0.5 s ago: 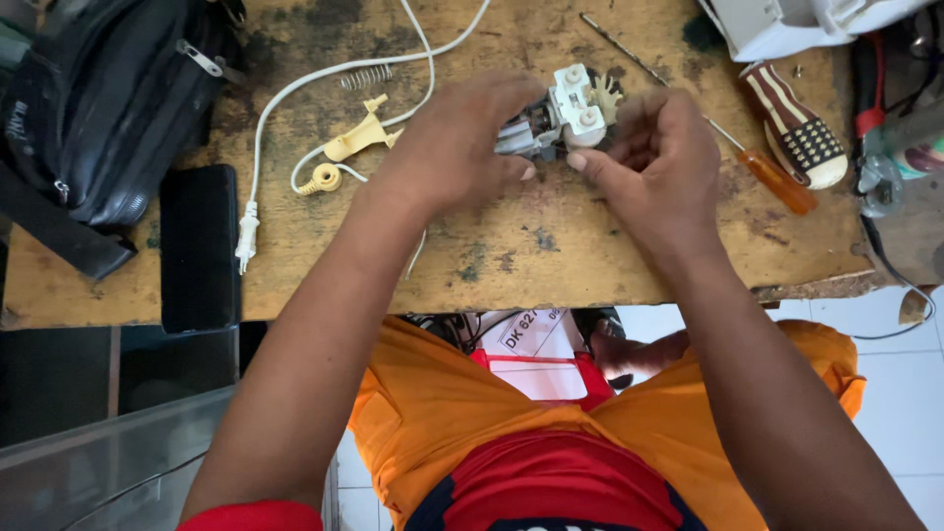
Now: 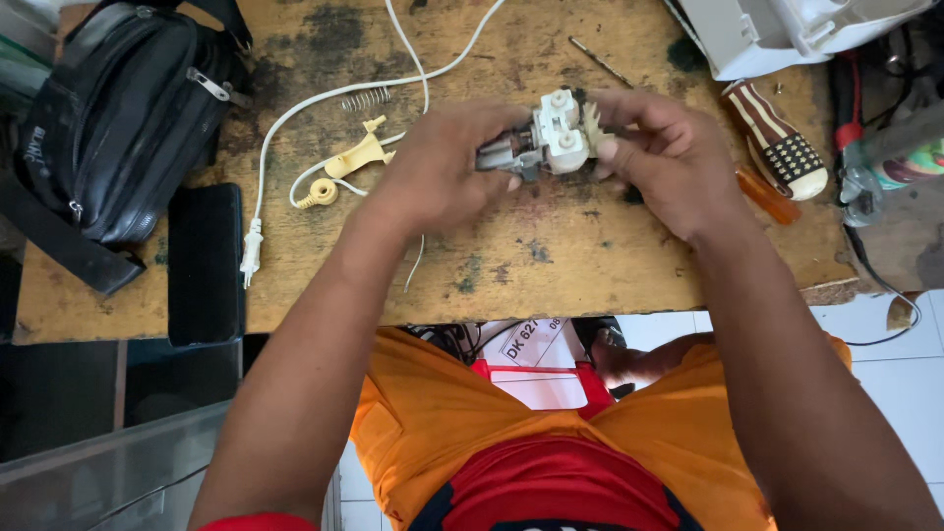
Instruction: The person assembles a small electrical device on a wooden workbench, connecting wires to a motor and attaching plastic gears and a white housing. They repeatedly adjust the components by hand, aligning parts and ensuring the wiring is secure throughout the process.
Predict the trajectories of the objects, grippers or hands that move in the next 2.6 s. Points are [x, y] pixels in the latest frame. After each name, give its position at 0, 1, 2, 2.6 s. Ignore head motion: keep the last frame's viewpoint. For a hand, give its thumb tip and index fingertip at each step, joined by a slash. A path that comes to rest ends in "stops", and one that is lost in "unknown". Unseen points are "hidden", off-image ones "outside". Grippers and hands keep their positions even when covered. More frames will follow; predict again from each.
electric motor with white gear housing: [537, 142] [527, 137] [514, 146] [511, 144]
left hand: [506, 179]/[533, 121] [506, 185]/[527, 98] [474, 192]/[446, 85] [469, 189]/[442, 90]
right hand: [598, 148]/[594, 100] [585, 147]/[586, 124] [595, 150]/[599, 89] [592, 127]/[584, 101]

